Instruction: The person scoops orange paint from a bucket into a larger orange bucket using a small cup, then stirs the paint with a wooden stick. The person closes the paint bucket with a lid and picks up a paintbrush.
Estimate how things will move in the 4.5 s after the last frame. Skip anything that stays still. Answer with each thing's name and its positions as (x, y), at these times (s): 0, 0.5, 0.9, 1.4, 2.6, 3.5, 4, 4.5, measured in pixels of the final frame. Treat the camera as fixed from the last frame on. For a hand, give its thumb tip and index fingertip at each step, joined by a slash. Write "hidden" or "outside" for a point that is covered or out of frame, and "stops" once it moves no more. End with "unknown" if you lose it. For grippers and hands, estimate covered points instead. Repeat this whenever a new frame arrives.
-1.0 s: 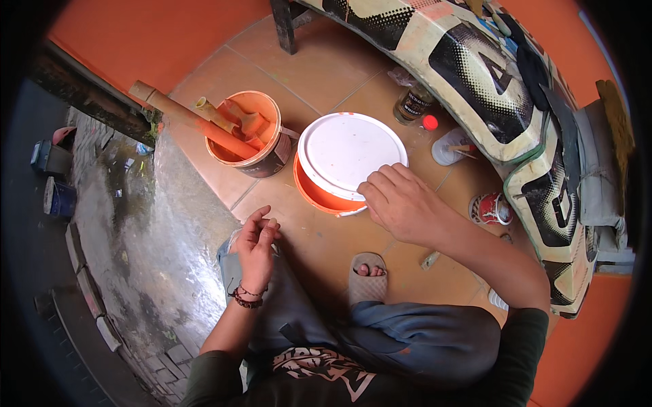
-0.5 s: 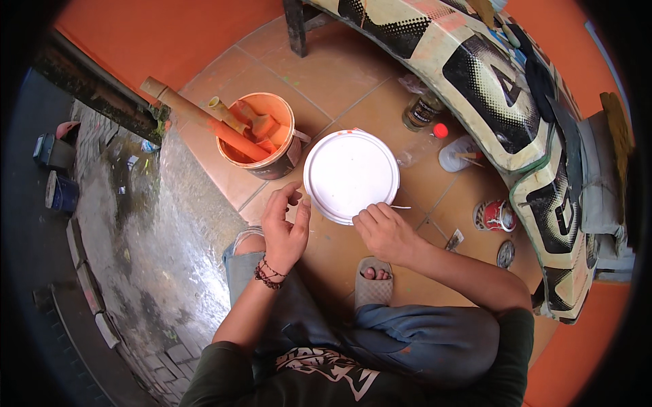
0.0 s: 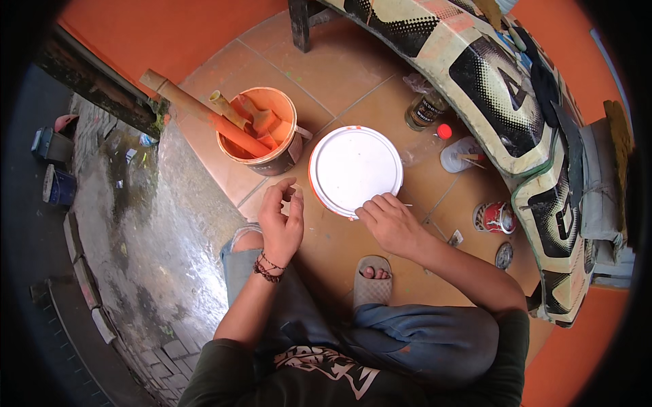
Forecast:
white round bucket lid: (356, 171) (355, 170) (352, 171) (351, 171) (352, 184) (347, 181) (345, 179) (357, 171)
left hand: (298, 194)/(293, 182) (316, 180)/(311, 163) (364, 177)/(358, 150) (362, 175)/(352, 153) (378, 189)/(354, 152) (370, 179)/(337, 140) (356, 171)/(329, 133) (337, 153)/(317, 119)
right hand: (369, 223)/(365, 216) (370, 219)/(365, 208) (376, 196)/(382, 164) (375, 160)/(379, 138) (354, 134)/(361, 128) (369, 146)/(374, 150) (365, 140)/(371, 138) (510, 315)/(504, 318)

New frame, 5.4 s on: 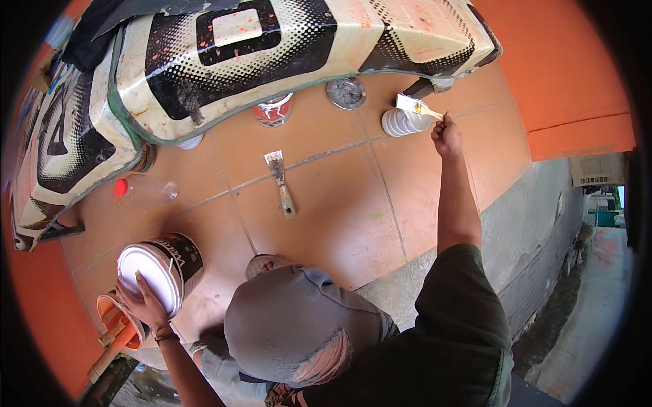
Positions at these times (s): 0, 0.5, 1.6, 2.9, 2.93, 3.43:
paintbrush with white bristles and red-tipped wooden handle: (423, 109) (452, 131) (311, 146) (323, 147) (321, 146) (253, 142)
translucent plastic cup with a small brush: (189, 140) (189, 140) (222, 170) (247, 162) stops
left hand: (137, 275)/(119, 277) (217, 180)/(186, 171) (242, 175)/(206, 168) (244, 155)/(235, 159) (240, 155)/(232, 160) (210, 160)/(204, 165)
right hand: (447, 112)/(442, 119) (472, 137)/(462, 139) (363, 144)/(353, 138) (366, 151)/(357, 142) (367, 150)/(358, 141) (279, 137)/(271, 125)

